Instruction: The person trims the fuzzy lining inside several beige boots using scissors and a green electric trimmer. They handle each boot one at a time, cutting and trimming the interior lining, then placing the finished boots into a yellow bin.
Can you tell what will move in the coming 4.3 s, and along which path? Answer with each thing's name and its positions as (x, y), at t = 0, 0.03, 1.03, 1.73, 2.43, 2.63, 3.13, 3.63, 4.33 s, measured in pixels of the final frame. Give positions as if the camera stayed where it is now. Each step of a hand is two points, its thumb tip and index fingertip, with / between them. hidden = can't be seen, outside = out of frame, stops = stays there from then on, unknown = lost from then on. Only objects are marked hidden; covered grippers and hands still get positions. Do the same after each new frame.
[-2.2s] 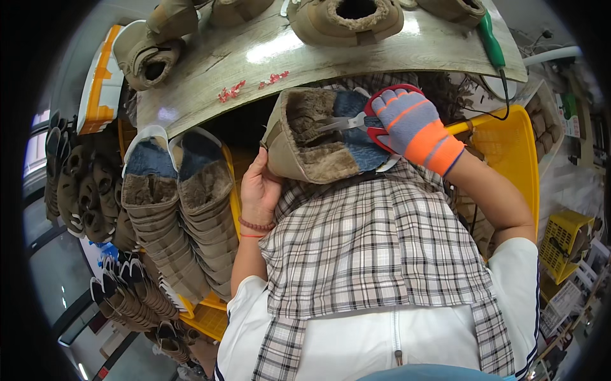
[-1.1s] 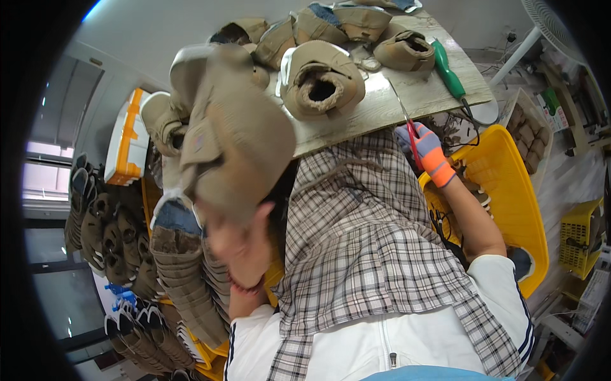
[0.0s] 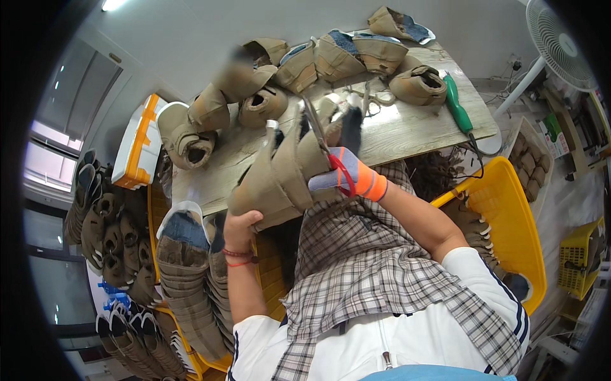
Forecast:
red-handled scissors: (327, 150) (330, 153) (528, 199) (512, 165) (348, 100) (364, 95) (375, 142) (296, 186) (308, 193)
beige fur-lined boot: (260, 192) (260, 193) (488, 156) (417, 131) (300, 141) (296, 144) (286, 146) stops
stack of nested beige boots: (301, 167) (303, 167) (485, 157) (454, 146) (329, 125) (329, 121) (323, 127) stops
beige fur-lined boot: (187, 141) (187, 141) (187, 141) (187, 141) (187, 141) (187, 141) (182, 144) (224, 188) (258, 205)
left hand: (260, 213)/(258, 187) (261, 212)/(261, 187) (362, 102)/(338, 82) (299, 230)/(310, 218) (292, 146)/(296, 139) (244, 156)/(244, 158) (169, 157)/(166, 154) (194, 193)/(192, 188) (236, 211)/(236, 211)
right hand: (314, 186)/(306, 162) (315, 192)/(306, 167) (531, 191)/(526, 203) (488, 167)/(487, 150) (338, 120)/(336, 114) (361, 109)/(356, 105) (365, 162)/(367, 151) (297, 217)/(311, 183) (309, 215)/(343, 192)

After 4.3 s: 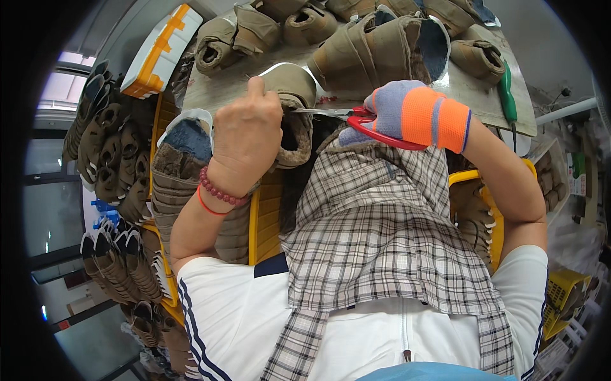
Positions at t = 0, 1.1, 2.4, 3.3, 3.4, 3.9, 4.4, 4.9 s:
red-handled scissors: (351, 113) (415, 124) (451, 61) (421, 64) (430, 69) (462, 106) (404, 135) (395, 171)
beige fur-lined boot: (332, 62) (332, 62) (333, 63) (316, 61) (313, 59) (308, 66) stops
stack of nested beige boots: (384, 52) (384, 52) (387, 52) (364, 48) (368, 48) (365, 61) stops
beige fur-lined boot: (288, 114) (344, 174) (495, 74) (416, 46) (419, 48) (418, 70) stops
beige fur-lined boot: (256, 30) (256, 30) (256, 30) (256, 30) (256, 30) (229, 46) (280, 150) (325, 161)
left hand: (262, 114)/(262, 113) (293, 179)/(295, 176) (313, 80)/(315, 70) (292, 60)/(295, 61) (265, 62)/(260, 63) (197, 78)/(202, 72) (218, 183)/(232, 168) (260, 177)/(275, 163)
right hand: (349, 137)/(388, 125) (407, 137)/(405, 143) (445, 69)/(457, 61) (405, 71)/(408, 66) (421, 73)/(416, 69) (453, 112)/(444, 105) (410, 152)/(414, 134) (408, 177)/(411, 163)

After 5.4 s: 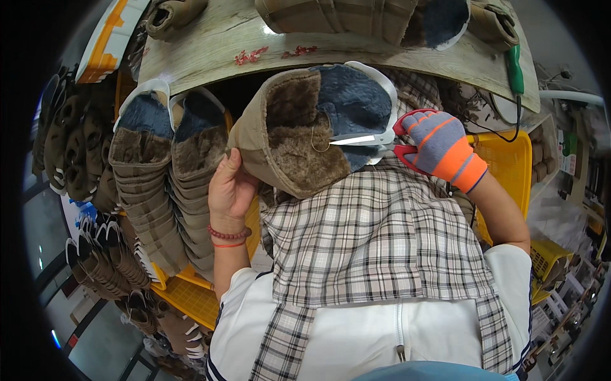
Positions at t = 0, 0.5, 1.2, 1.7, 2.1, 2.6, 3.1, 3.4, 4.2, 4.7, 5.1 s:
red-handled scissors: (387, 139) (384, 124) (367, 128) (337, 134) (343, 132) (382, 140) (376, 137) (392, 129) (447, 118) (465, 39) (444, 23)
beige fur-lined boot: (279, 13) (279, 13) (279, 13) (279, 13) (279, 13) (279, 13) (279, 13) (279, 13) (279, 13) (308, 7) (290, 20)
stack of nested beige boots: (358, 17) (358, 17) (358, 17) (358, 17) (358, 17) (358, 17) (358, 17) (358, 17) (358, 17) outside (364, 11)
beige fur-lined boot: (310, 129) (314, 134) (319, 139) (317, 146) (317, 145) (322, 143) (319, 142) (317, 143) (397, 113) (453, 37) (428, 23)
left hand: (230, 150)/(246, 130) (236, 153)/(252, 137) (253, 151)/(272, 138) (265, 164)/(277, 174) (268, 167)/(276, 179) (260, 160)/(280, 164) (264, 161)/(278, 154) (255, 162)/(272, 153) (347, 114)/(357, 103) outside outside
right hand: (403, 147)/(405, 130) (395, 137)/(401, 118) (380, 138)/(382, 122) (349, 141)/(353, 129) (357, 140)/(362, 127) (396, 150)/(402, 138) (389, 149)/(398, 136) (398, 146)/(411, 133) (417, 156)/(420, 111) (430, 36)/(447, 24) (419, 30)/(418, 20)

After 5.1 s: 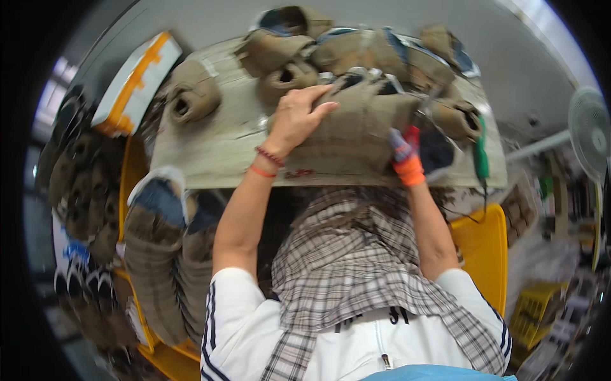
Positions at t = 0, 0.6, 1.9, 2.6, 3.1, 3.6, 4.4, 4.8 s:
red-handled scissors: (414, 126) (434, 158) (333, 237) (371, 221) (479, 214) (439, 150) (390, 115) (418, 132)
beige fur-lined boot: (289, 141) (283, 129) (283, 129) (283, 129) (283, 129) (285, 124) (254, 152) (253, 143)
stack of nested beige boots: (348, 122) (349, 119) (349, 119) (349, 119) (349, 119) (357, 120) (321, 129) (311, 123)
beige fur-lined boot: (401, 129) (406, 135) (419, 148) (419, 148) (419, 148) (388, 137) (356, 130) (378, 134)
beige fur-lined boot: (193, 91) (187, 98) hidden (323, 235) (430, 204) (428, 153) (417, 133) (418, 132)
left hand: (330, 104)/(327, 87) (170, 110)/(164, 107) unknown
right hand: (393, 138)/(393, 125) (431, 163)/(417, 151) (352, 244)/(351, 227) (376, 234)/(380, 219) (438, 220)/(450, 194) (413, 154)/(414, 139) (361, 141)/(355, 115) (386, 152)/(387, 130)

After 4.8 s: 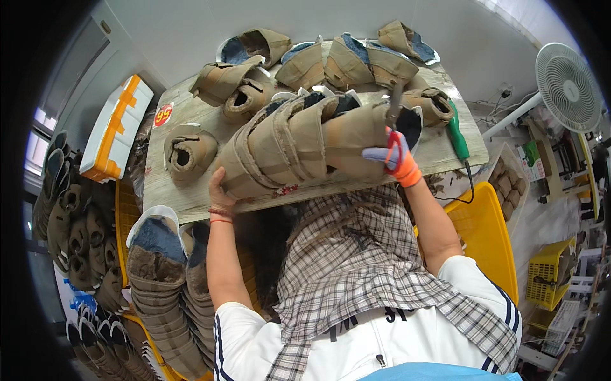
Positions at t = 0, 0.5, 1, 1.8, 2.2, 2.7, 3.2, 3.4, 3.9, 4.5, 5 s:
red-handled scissors: (392, 131) (395, 122) (383, 128) (379, 110) (374, 115) (349, 134) (353, 123) (378, 123) (417, 155) (363, 228) (363, 228)
beige fur-lined boot: (239, 170) (233, 171) (230, 173) (236, 158) (239, 161) (238, 162) (227, 175) stops
stack of nested beige boots: (291, 143) (292, 144) (289, 146) (302, 136) (308, 132) (309, 132) (293, 139) (290, 142) (300, 162) stops
beige fur-lined boot: (355, 141) (352, 138) (341, 145) (345, 131) (339, 131) (329, 129) hidden hidden hidden hidden hidden
beige fur-lined boot: (393, 131) (386, 128) (380, 127) (381, 117) (381, 117) (382, 126) (365, 124) (363, 125) (365, 130) stops
beige fur-lined boot: (189, 152) (189, 152) (189, 152) (189, 152) (189, 152) (189, 152) (189, 152) (189, 152) (160, 173) (302, 248) (319, 242)
left hand: (219, 169)/(233, 159) (216, 170)/(231, 159) (210, 173)/(225, 162) (316, 129)/(300, 90) (324, 136)/(319, 101) (321, 136)/(317, 101) (316, 126)/(306, 96) (213, 133)/(200, 121) (135, 187)/(138, 179) (256, 267)/(264, 259) (284, 261)/(291, 259)
right hand: (366, 157)/(363, 135) (375, 151)/(369, 129) (363, 154)/(353, 131) (362, 131)/(358, 114) (354, 137)/(354, 111) (332, 150)/(333, 124) (340, 137)/(336, 121) (371, 133)/(363, 129) (405, 165)/(403, 160) (377, 236)/(376, 220) (372, 233)/(372, 222)

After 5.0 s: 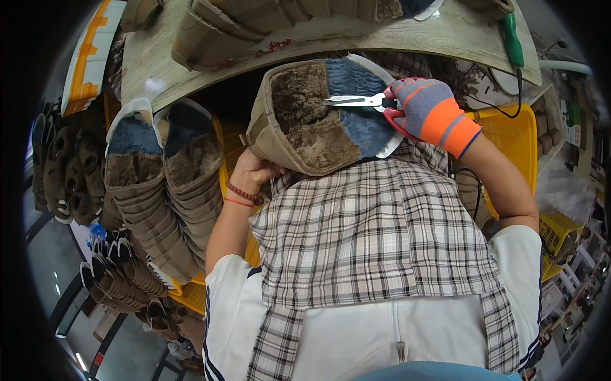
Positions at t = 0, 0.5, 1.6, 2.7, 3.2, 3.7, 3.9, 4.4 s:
red-handled scissors: (379, 101) (381, 96) (387, 86) (475, 70) outside outside (437, 3) (480, 48)
stack of nested beige boots: (286, 16) (286, 16) (286, 16) (286, 16) outside outside outside outside
beige fur-lined boot: (320, 114) (321, 115) (317, 119) (410, 79) outside outside (424, 5) (424, 5)
beige fur-lined boot: outside outside outside outside outside outside outside (137, 30)
left hand: (273, 137)/(283, 135) (269, 137)/(279, 135) (274, 143)/(279, 138) (348, 31)/(356, 28) outside outside outside (72, 139)/(78, 115)
right hand: (391, 111)/(393, 95) (392, 106)/(396, 86) (394, 105)/(402, 77) (422, 81)/(434, 51) outside outside (426, 9)/(411, 0) (458, 83)/(453, 50)

